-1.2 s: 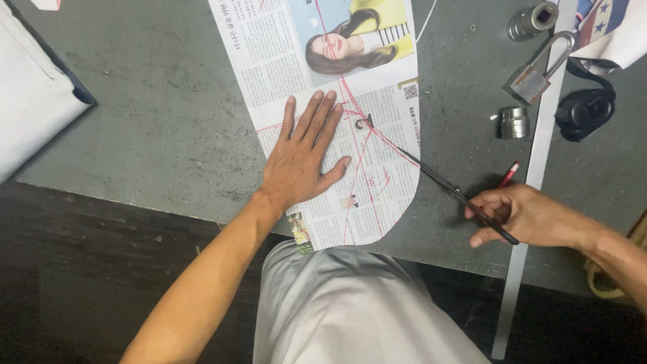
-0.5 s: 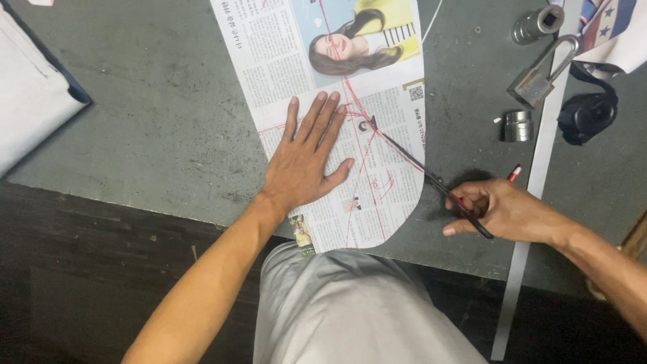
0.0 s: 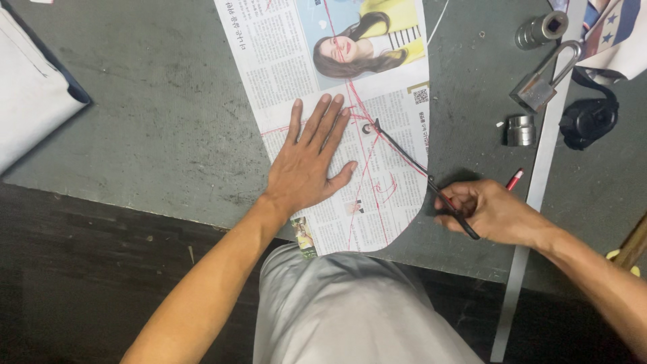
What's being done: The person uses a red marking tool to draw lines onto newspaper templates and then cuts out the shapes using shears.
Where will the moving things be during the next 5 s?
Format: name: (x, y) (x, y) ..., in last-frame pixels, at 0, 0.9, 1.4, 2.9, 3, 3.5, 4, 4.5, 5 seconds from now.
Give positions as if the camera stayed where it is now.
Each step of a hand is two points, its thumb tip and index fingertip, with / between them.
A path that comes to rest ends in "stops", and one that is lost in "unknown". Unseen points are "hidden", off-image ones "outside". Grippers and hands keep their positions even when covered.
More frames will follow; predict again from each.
black metal shears: (429, 181) (410, 161) (401, 155) (380, 138) (378, 137) (379, 127) (379, 126) (382, 138) (376, 135)
left hand: (352, 165)/(345, 110) (353, 164)/(343, 109) (351, 163)/(340, 107) (343, 155)/(334, 98) (342, 156)/(333, 98) (285, 112)/(307, 63) (289, 79)/outside (290, 82)/outside (290, 82)/outside
right hand: (437, 226)/(441, 212) (421, 218)/(419, 207) (404, 217)/(401, 203) (377, 202)/(378, 174) (375, 192)/(376, 170) (374, 176)/(374, 158) (371, 171)/(375, 156) (375, 185)/(378, 165) (378, 178)/(377, 158)

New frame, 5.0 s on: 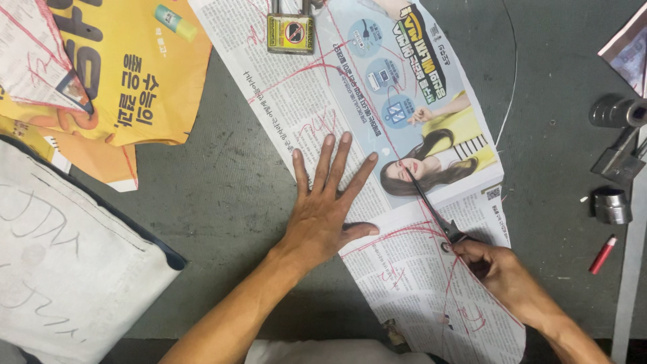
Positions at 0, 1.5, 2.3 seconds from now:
black metal shears: (448, 229) (429, 216) (415, 199)
right hand: (464, 281)/(454, 252) (435, 270)/(431, 244) (429, 251)/(423, 224)

